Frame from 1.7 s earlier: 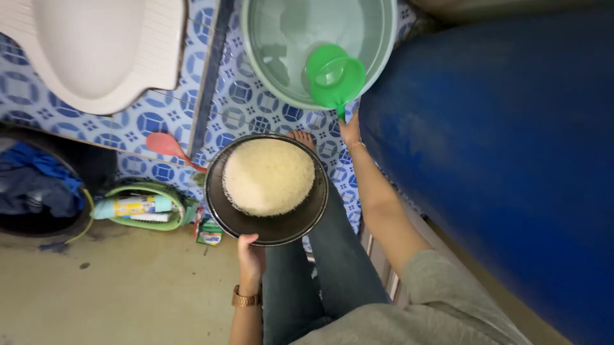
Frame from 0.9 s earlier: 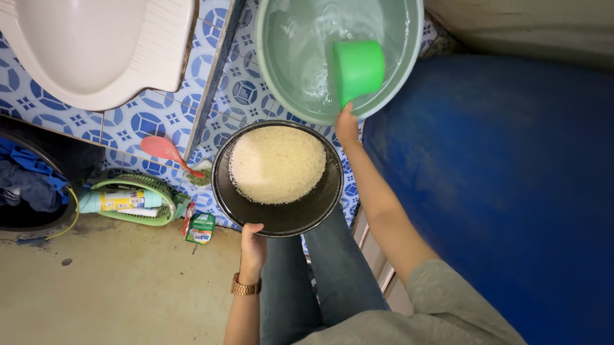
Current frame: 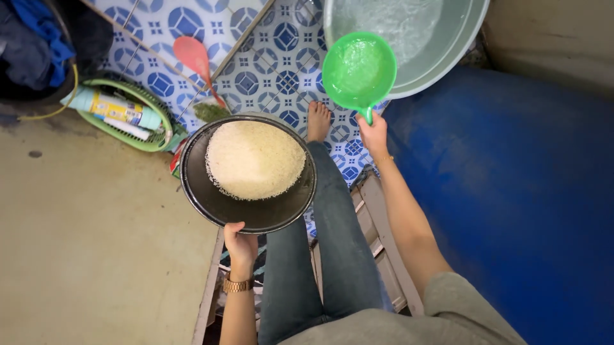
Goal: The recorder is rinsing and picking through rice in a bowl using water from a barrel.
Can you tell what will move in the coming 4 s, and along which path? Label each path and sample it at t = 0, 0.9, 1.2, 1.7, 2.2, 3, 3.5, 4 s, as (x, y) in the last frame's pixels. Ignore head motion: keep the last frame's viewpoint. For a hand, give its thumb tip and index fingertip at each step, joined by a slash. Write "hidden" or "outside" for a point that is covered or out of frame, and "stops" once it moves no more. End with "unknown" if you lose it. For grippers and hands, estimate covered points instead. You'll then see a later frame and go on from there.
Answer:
black bowl of rice: (248, 174) (183, 234) (190, 232) (205, 222) (230, 197) (280, 180) (303, 174) (272, 183)
green water dipper with handle: (359, 71) (307, 92) (300, 87) (297, 93) (347, 64) (384, 62) (393, 67) (399, 70)
left hand: (238, 223)/(243, 205) (189, 278)/(187, 252) (195, 276)/(193, 252) (204, 268)/(202, 245) (221, 242)/(223, 229) (255, 228)/(261, 219) (272, 220)/(278, 213) (237, 228)/(242, 226)
right hand: (357, 115)/(357, 118) (307, 133)/(314, 117) (315, 133)/(314, 115) (318, 136)/(317, 120) (329, 120)/(336, 112) (384, 118)/(393, 106) (377, 124)/(376, 121) (360, 136)/(361, 134)

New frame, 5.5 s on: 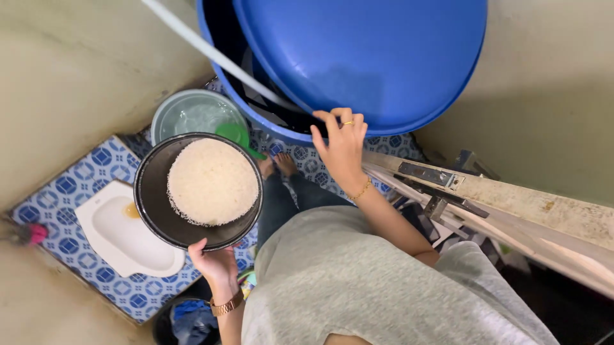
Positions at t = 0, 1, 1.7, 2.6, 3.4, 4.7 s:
black bowl of rice: (199, 192) (176, 154) (194, 153) (190, 153) (186, 158) (194, 166)
blue barrel lid: (363, 48) (424, 43) (475, 35) (475, 40) outside outside
clear plastic measuring cup: hidden (292, 67) (292, 67) (292, 67) (292, 67) (296, 86)
left hand: (201, 239)/(206, 218) (165, 200)/(168, 178) (190, 199)/(189, 179) (185, 201)/(187, 180) (184, 204)/(183, 186) (199, 208)/(194, 194)
right hand: (315, 128)/(317, 114) (393, 44)/(407, 42) outside outside (310, 27)/(313, 22) (313, 81)/(314, 74)

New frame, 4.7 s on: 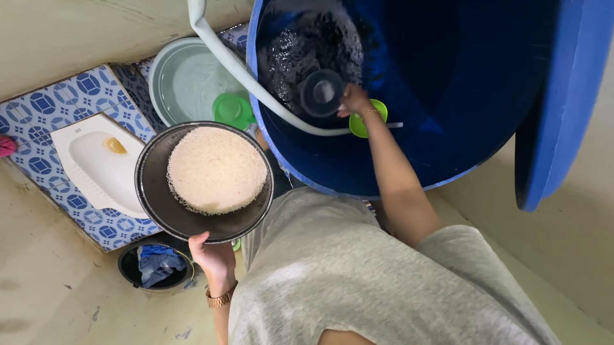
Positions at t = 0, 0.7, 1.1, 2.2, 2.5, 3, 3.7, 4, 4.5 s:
black bowl of rice: (204, 182) (209, 189) (209, 198) (212, 238) (205, 267) (221, 302) (239, 262) (232, 242) (197, 233)
clear plastic measuring cup: (323, 93) (306, 66) (295, 83) (293, 112) (216, 188) (136, 261) (146, 232) (159, 210) (162, 190)
left hand: (202, 233)/(199, 210) (211, 240)/(205, 219) (213, 247)/(207, 227) (225, 281)/(222, 265) (225, 304)/(224, 287) (241, 330)/(240, 319) (258, 285)/(256, 277) (249, 261)/(244, 254) (215, 246)/(212, 240)
right hand: (343, 97)/(346, 90) (322, 84)/(320, 76) (316, 82)/(321, 81) (337, 104)/(338, 107) (253, 173)/(255, 175) (158, 244)/(160, 246) (151, 219)/(153, 218) (162, 197)/(164, 196) (164, 177)/(165, 176)

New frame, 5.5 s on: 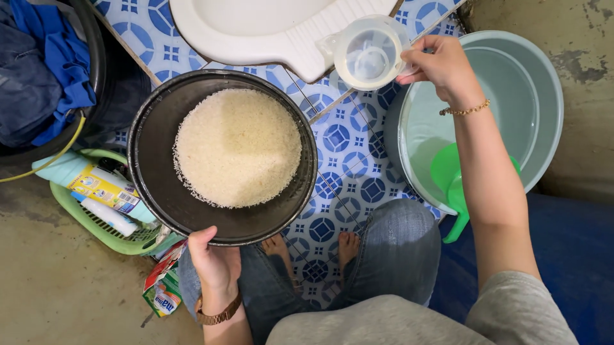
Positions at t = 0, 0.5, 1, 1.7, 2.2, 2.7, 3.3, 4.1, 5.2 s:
black bowl of rice: (223, 157) (226, 159) (245, 161) (301, 161) (357, 192) (335, 186) (336, 169) stops
clear plastic measuring cup: (370, 53) (372, 52) (343, 34) (331, 53) hidden hidden hidden hidden hidden
left hand: (208, 228)/(214, 200) (209, 228)/(216, 200) (225, 227)/(228, 201) (260, 223)/(275, 223) (310, 209)/(316, 209) (306, 207)/(311, 202) (313, 195)/(314, 189) (338, 189)/(323, 151) (334, 190)/(324, 156)
right hand: (405, 53)/(411, 57) (407, 53)/(411, 57) (379, 41)/(378, 46) (411, 47)/(398, 59) (403, 183)/(407, 174) (371, 167)/(372, 160) (370, 155)/(369, 143) (343, 163)/(345, 160) (339, 166)/(341, 165)

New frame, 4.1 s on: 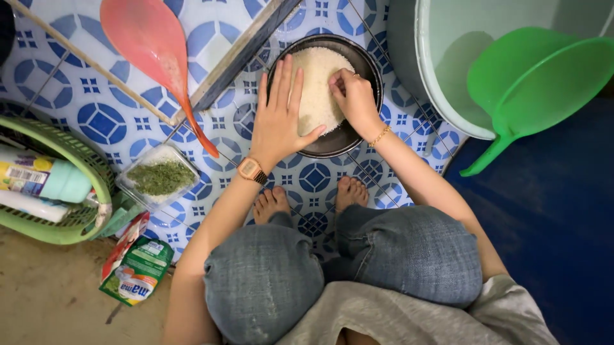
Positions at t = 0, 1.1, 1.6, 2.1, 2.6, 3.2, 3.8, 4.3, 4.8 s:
left hand: (327, 125)/(297, 66) (322, 127)/(299, 73) (314, 120)/(296, 72) (321, 105)/(318, 99) (322, 108)/(318, 106) (262, 93)/(258, 90) (249, 104)/(248, 95) (296, 111)/(297, 99) (293, 102)/(293, 78)
right hand: (332, 85)/(334, 81) (326, 90)/(329, 88) (330, 91)/(327, 93) (333, 98)/(327, 100) (330, 105)/(324, 106) (333, 109)/(332, 102) (332, 104)/(332, 101) (331, 105)/(332, 102) (329, 108)/(327, 105)

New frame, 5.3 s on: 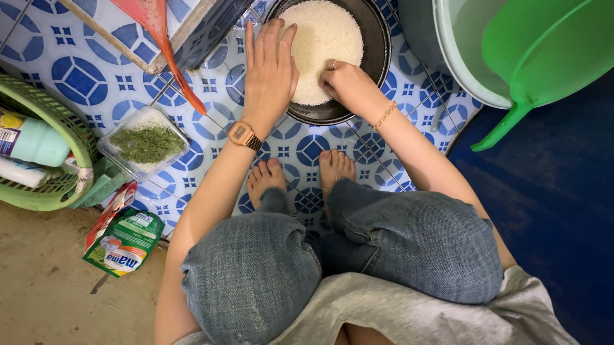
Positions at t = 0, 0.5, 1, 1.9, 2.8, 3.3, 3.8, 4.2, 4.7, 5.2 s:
left hand: (289, 60)/(292, 25) (290, 59)/(291, 25) (290, 60)/(292, 26) (313, 74)/(309, 61) (241, 54)/(232, 59) (256, 58)/(254, 44) (280, 61)/(272, 39) (278, 58)/(270, 36) (278, 59)/(272, 38) (281, 61)/(275, 41)
right hand: (326, 88)/(324, 85) (326, 85)/(325, 79) (321, 86)/(322, 82) (326, 62)/(320, 66) (326, 68)/(333, 62) (309, 91)/(308, 88) (297, 99)/(296, 97) (300, 101)/(296, 95) (309, 79)/(304, 76) (328, 54)/(320, 60)

